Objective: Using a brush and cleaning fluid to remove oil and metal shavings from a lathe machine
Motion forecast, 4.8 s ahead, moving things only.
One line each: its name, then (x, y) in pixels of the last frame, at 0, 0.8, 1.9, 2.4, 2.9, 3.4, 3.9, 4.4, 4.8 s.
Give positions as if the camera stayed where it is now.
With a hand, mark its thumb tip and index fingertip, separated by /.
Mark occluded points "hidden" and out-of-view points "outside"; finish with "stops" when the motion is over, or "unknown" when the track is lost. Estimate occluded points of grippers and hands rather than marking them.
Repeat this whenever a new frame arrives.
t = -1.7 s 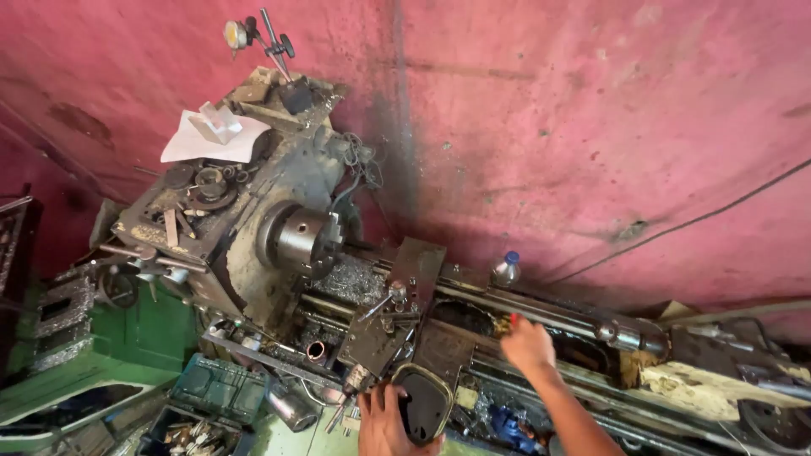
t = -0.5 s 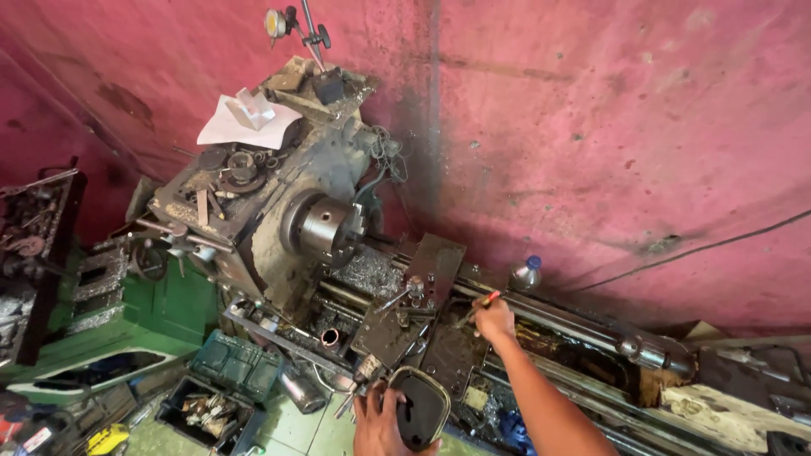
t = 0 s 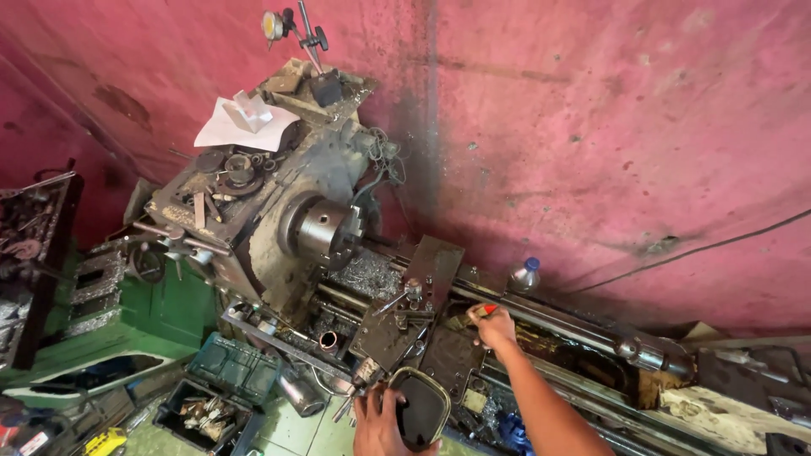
paintbrush with red-tipped handle: (479, 315) (471, 306) (519, 308) (505, 316) (550, 354) (506, 386) (483, 390) (489, 393) (503, 395)
small square container of dark cleaning fluid: (419, 407) (426, 404) (434, 408) (432, 399) (434, 388) (450, 393) stops
left hand: (435, 442)/(400, 405) (442, 441)/(406, 401) (442, 448)/(415, 401) (438, 440)/(414, 390) (439, 429)/(413, 373) (454, 439)/(428, 364) (463, 442)/(438, 356) (465, 443)/(431, 352) (468, 438)/(430, 348)
right hand: (470, 312)/(469, 315) (467, 306)/(472, 312) (520, 307)/(520, 318) (507, 309)/(506, 315) (540, 342)/(537, 345) (513, 390)/(505, 390) (483, 398)/(478, 391) (482, 397)/(482, 391) (527, 391)/(519, 394)

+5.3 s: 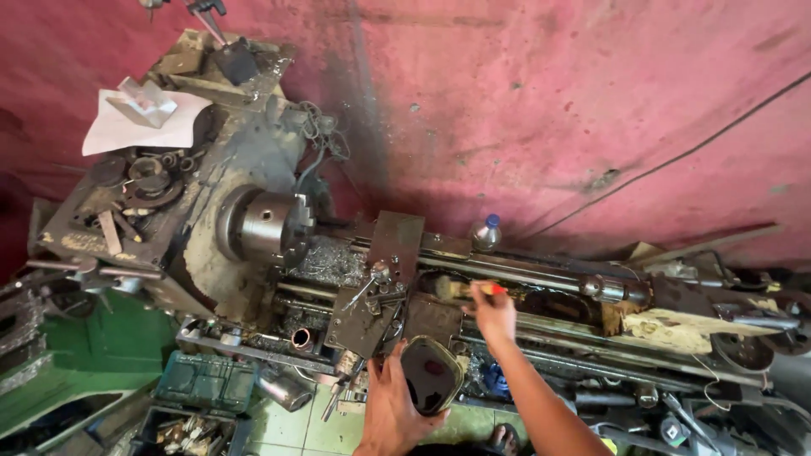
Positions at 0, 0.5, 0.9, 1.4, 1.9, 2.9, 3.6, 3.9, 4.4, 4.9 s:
paintbrush with red-tipped handle: (469, 290) (453, 283) (482, 277) (510, 297) (508, 314) (493, 373) (536, 342) (513, 306) (539, 303) (489, 306)
small square container of dark cleaning fluid: (431, 375) (427, 377) (424, 379) (434, 375) (459, 376) (468, 377) (455, 380) (442, 382) (434, 385) (443, 387)
left hand: (447, 413)/(402, 347) (442, 417)/(401, 357) (440, 418)/(400, 359) (447, 417)/(412, 356) (466, 418)/(437, 351) (478, 421)/(448, 346) (469, 419)/(431, 349) (454, 423)/(414, 353) (447, 426)/(405, 356) (453, 427)/(420, 359)
right hand: (472, 287)/(472, 285) (449, 282)/(446, 283) (481, 292)/(485, 290) (512, 306)/(505, 302) (501, 316)/(503, 315) (490, 379)/(486, 372) (550, 340)/(543, 348) (515, 303)/(512, 308) (534, 309)/(538, 310) (490, 316)/(478, 304)

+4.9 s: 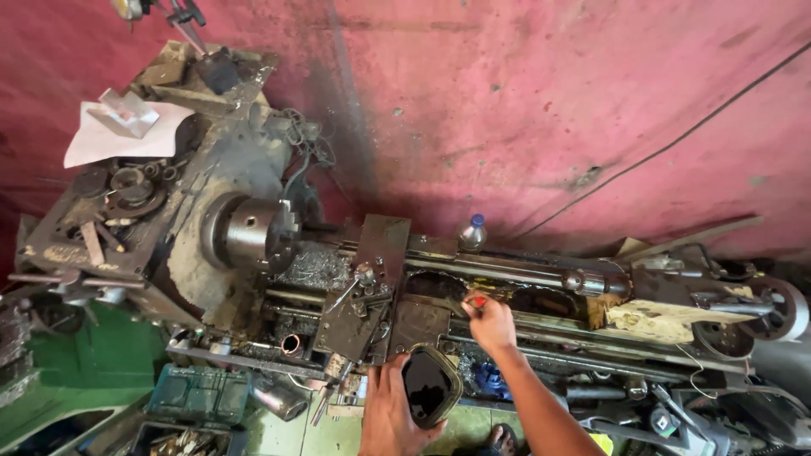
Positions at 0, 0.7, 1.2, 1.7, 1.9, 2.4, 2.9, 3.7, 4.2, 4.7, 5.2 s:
paintbrush with red-tipped handle: (474, 304) (477, 299) (565, 326) (512, 320) (568, 332) (504, 328) (585, 335) (507, 319) (530, 313) (536, 319) (510, 319)
small square container of dark cleaning fluid: (430, 385) (445, 380) (452, 377) (461, 374) (462, 374) (464, 377) (466, 380) (460, 380) (447, 362) (434, 333) (433, 329)
left hand: (441, 425)/(405, 359) (455, 422)/(420, 353) (460, 414)/(428, 351) (469, 413)/(438, 345) (472, 410)/(436, 343) (472, 414)/(441, 345) (480, 416)/(444, 350) (466, 417)/(436, 349) (455, 395)/(425, 337) (457, 359)/(415, 315) (457, 356)/(403, 308)
right hand: (475, 314)/(463, 303) (472, 300)/(468, 301) (566, 324)/(560, 326) (508, 317)/(504, 319) (568, 331)/(564, 332) (508, 336)/(500, 331) (581, 332)/(574, 343) (505, 320)/(500, 319) (530, 313)/(525, 309) (534, 321)/(534, 317) (509, 319)/(508, 319)

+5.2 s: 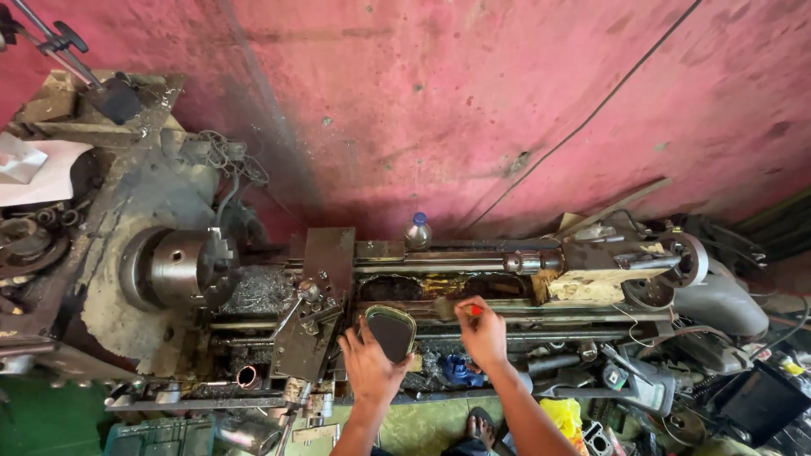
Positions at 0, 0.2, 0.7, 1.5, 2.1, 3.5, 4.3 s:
paintbrush with red-tipped handle: (460, 309) (456, 311) (497, 324) (539, 335) (468, 334) (580, 322) (558, 318)
right hand: (459, 310)/(458, 310) (453, 313)/(451, 314) (500, 327)/(497, 327) (538, 338)/(536, 340) (470, 341)/(467, 337) (584, 313)/(587, 326) (553, 308)/(560, 322)

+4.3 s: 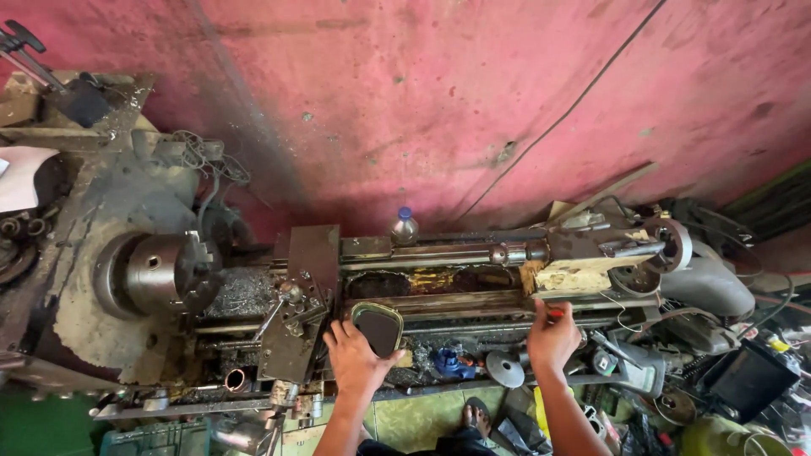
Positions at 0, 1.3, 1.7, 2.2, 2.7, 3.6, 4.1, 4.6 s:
paintbrush with red-tipped handle: (545, 309) (453, 306) (513, 294) (433, 315) (506, 287) (503, 301) (439, 301) (527, 290)
right hand: (539, 299)/(547, 313) (444, 306)/(451, 311) (508, 289)/(514, 309) (429, 315)/(439, 328) (503, 289)/(505, 305) (499, 294)/(505, 310) (434, 294)/(439, 303) (519, 303)/(525, 315)

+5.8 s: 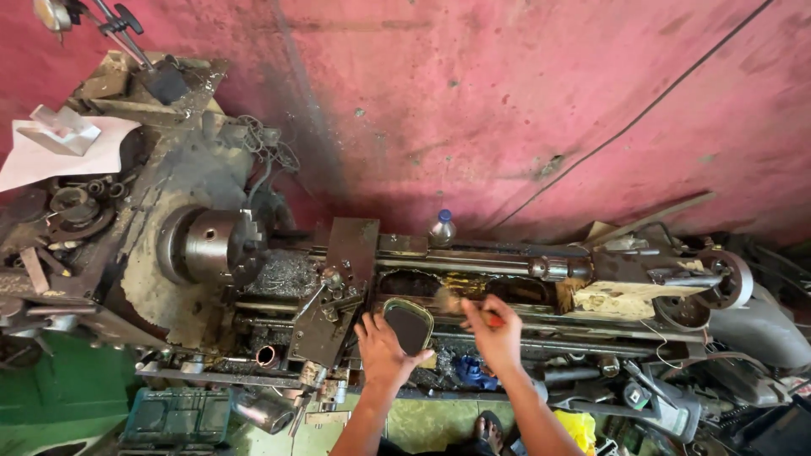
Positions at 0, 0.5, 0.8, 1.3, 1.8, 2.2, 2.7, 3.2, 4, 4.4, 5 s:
paintbrush with red-tipped handle: (470, 310) (434, 322) (448, 321) (476, 318) (476, 311) (443, 309) (499, 310) (502, 317) (448, 318) (534, 319) (471, 315)
right hand: (466, 306)/(478, 322) (424, 319)/(441, 331) (445, 314)/(462, 333) (482, 310)/(483, 318) (477, 308)/(477, 314) (439, 305)/(448, 321) (497, 297)/(495, 314) (501, 313)/(510, 324) (443, 317)/(457, 332) (534, 310)/(533, 326) (472, 314)/(477, 325)

